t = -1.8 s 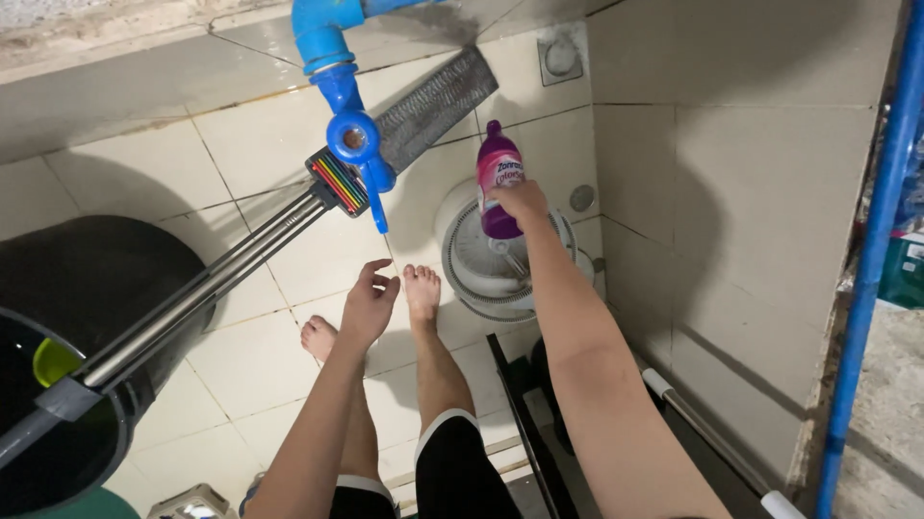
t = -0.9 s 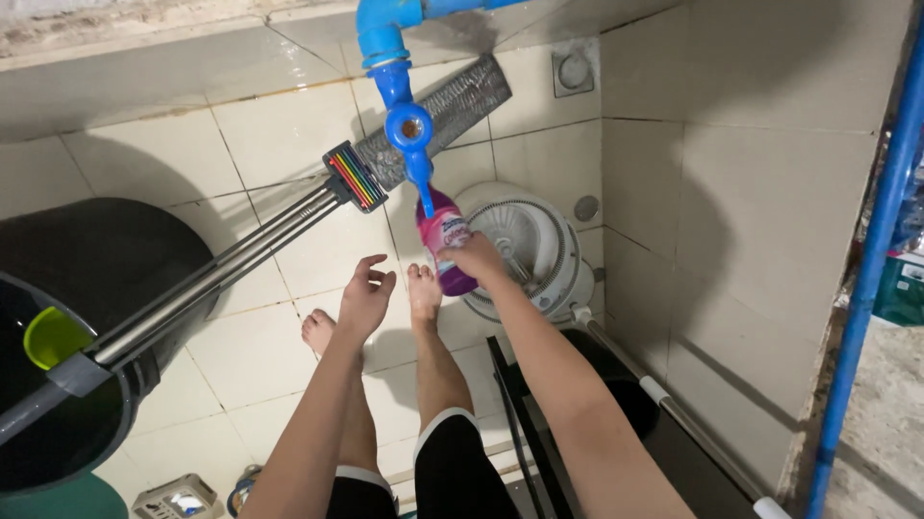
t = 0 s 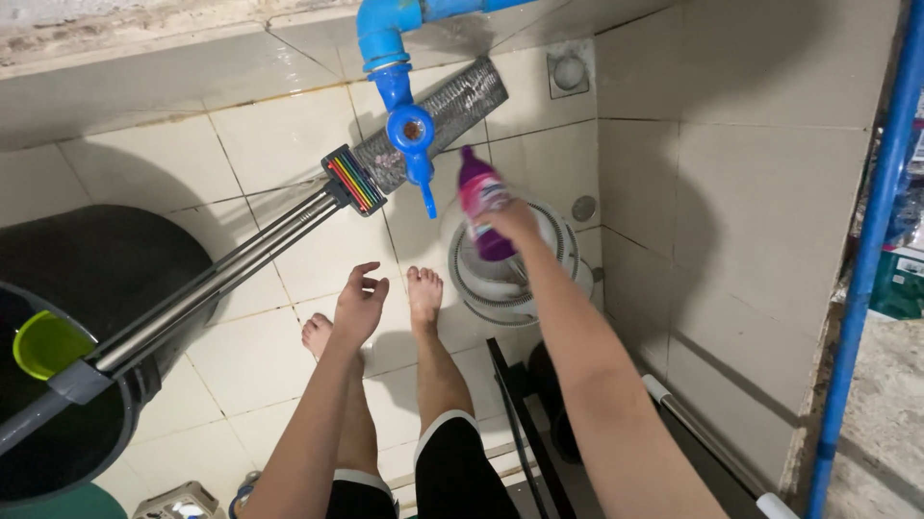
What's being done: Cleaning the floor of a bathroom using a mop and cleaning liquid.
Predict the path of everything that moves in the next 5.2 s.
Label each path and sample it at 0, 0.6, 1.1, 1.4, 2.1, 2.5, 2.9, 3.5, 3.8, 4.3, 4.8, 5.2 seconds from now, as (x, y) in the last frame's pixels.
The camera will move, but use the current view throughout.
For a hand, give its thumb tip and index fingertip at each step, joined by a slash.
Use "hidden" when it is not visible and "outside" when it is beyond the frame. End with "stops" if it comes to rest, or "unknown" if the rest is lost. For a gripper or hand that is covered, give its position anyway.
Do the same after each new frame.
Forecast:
purple bleach bottle: (485, 205) (456, 239) (520, 197) (448, 241) (460, 236) (427, 261) (329, 340) outside outside outside outside outside
left hand: (386, 281)/(376, 266) (392, 280)/(381, 263) (388, 283)/(377, 266) (390, 282)/(380, 265) (385, 286)/(374, 270) (374, 292)/(361, 278) (342, 353)/(307, 317) outside outside outside outside outside
right hand: (476, 223)/(495, 212) (453, 256)/(477, 240) (507, 208)/(527, 207) (447, 258)/(460, 244) (455, 249)/(468, 238) (426, 290)/(452, 261) (347, 373)/(365, 315) outside outside outside outside outside

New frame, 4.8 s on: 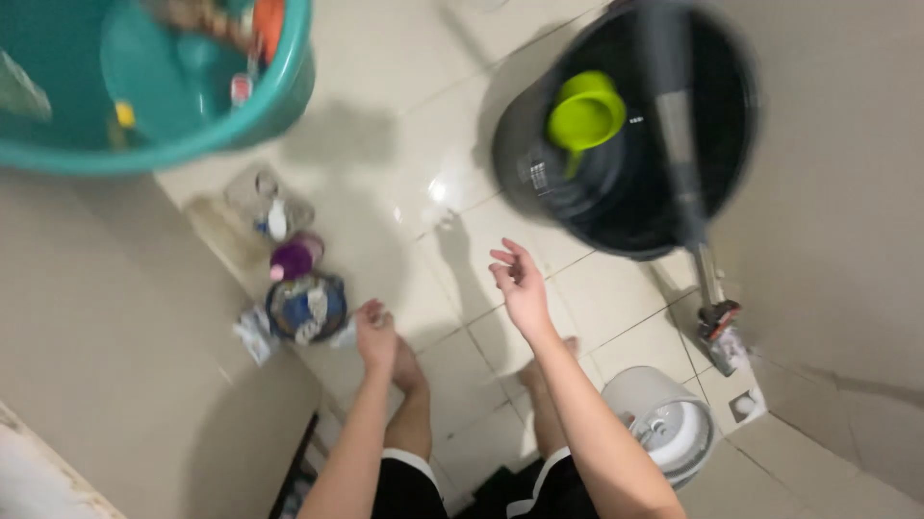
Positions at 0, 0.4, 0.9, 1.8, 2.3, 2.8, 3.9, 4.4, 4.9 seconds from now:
flat mop with grey, orange-tipped handle: (689, 216) (689, 216) (679, 398) outside outside outside outside outside outside
left hand: (391, 308)/(373, 298) (578, 200)/(518, 160) (738, 418)/(746, 379) outside outside outside outside outside outside
right hand: (495, 266)/(504, 239) (639, 398)/(655, 362) outside outside outside outside outside outside outside

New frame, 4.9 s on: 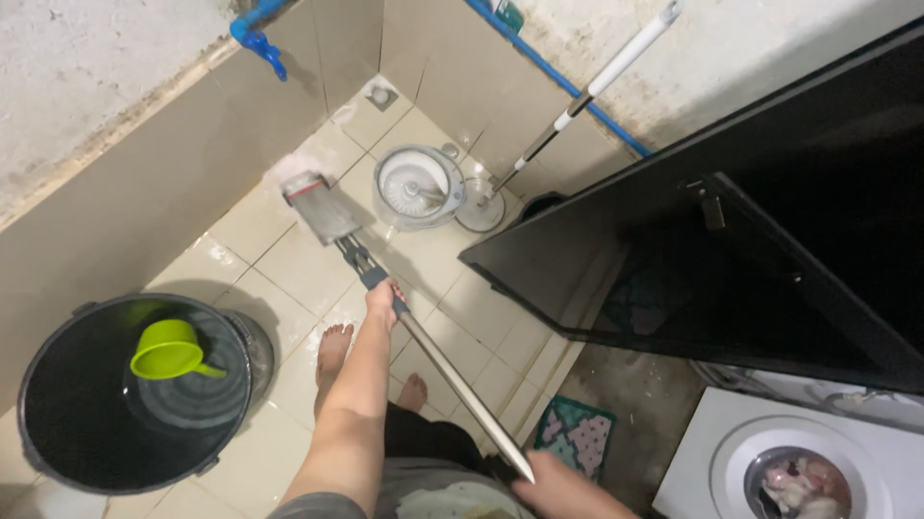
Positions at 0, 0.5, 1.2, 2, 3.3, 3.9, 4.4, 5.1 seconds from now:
flat mop with grey, orange-tipped handle: (397, 307) (424, 329) (434, 344) (531, 255) (420, 231) (385, 203) (438, 153) (464, 142)
left hand: (396, 282)/(395, 285) (425, 304)/(423, 307) (407, 297)/(406, 298) (484, 235)/(497, 243) (352, 271)/(341, 255) (346, 285)/(341, 279) (341, 274)/(337, 264) (380, 268)/(372, 266)
right hand: (519, 489)/(521, 484) (427, 349)/(429, 347) outside/(566, 514) (497, 276)/(499, 240) (512, 40)/(536, 138) outside/(348, 16) outside (404, 152)/(430, 187)

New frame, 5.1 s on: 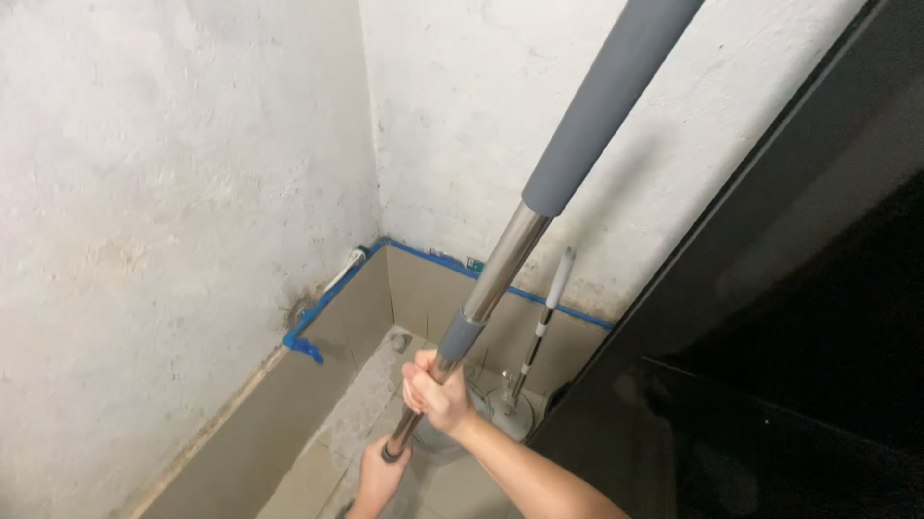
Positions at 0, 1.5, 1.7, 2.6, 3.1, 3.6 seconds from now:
flat mop with grey, orange-tipped handle: (459, 339) (429, 373) (440, 382) (454, 370) (532, 396) (491, 396)
left hand: (409, 441)/(403, 439) (420, 411)/(418, 411) (426, 409)/(423, 414) (432, 408)/(422, 394) (415, 428)/(407, 425) (422, 418)/(421, 417)
right hand: (410, 361)/(428, 379) (387, 389)/(403, 406) (396, 391)/(414, 408) (450, 327)/(450, 336) (570, 324)/(586, 373) (525, 348)/(520, 373)

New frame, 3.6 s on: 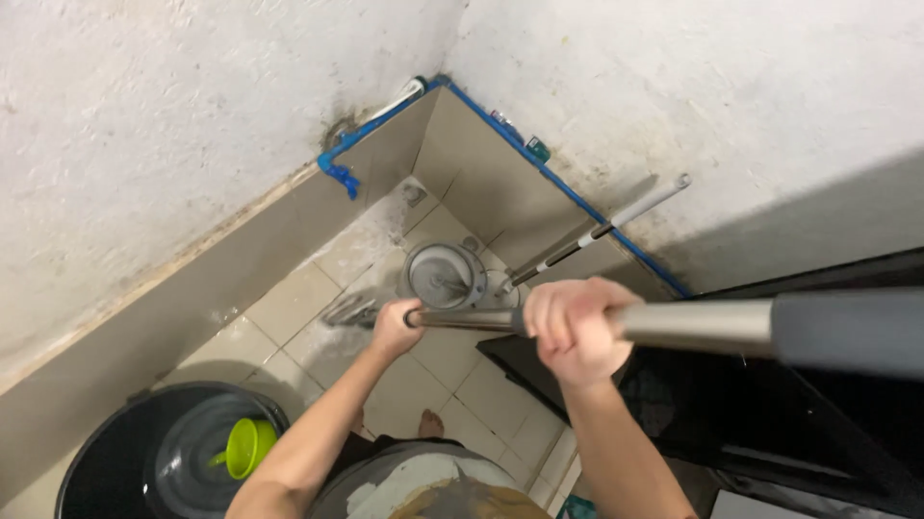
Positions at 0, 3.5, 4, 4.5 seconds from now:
flat mop with grey, orange-tipped handle: (513, 320) (493, 184) (365, 210) (350, 205)
left hand: (421, 317)/(420, 316) (369, 268)/(357, 262) stops

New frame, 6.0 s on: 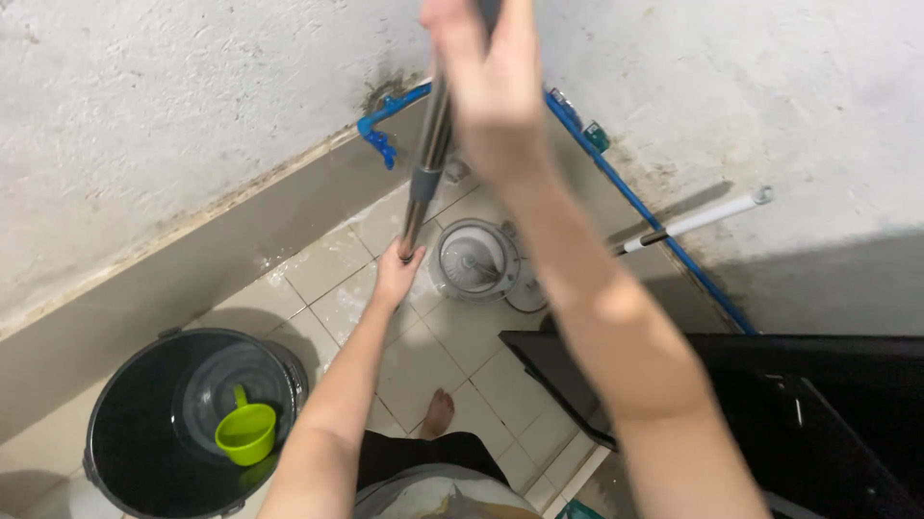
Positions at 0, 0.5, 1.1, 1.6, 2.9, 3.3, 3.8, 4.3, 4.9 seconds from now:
flat mop with grey, orange-tipped handle: (424, 185) (420, 204) (419, 235) (428, 274) (418, 304) (438, 285) (434, 304) (462, 300) (498, 356)
left hand: (425, 249)/(409, 250) (424, 267)/(411, 266) (422, 289)/(407, 288) (432, 325)/(417, 322) (429, 344)/(417, 339) (445, 320)/(432, 324) (443, 335)/(430, 340) (443, 332)/(437, 326) (426, 320)/(440, 329)
right hand: outside outside (406, 132)/(435, 65) (423, 193)/(471, 149) (444, 248)/(443, 184) (424, 143)/(451, 169) (429, 293)/(479, 275) (491, 199)/(520, 213) (574, 360)/(590, 371)

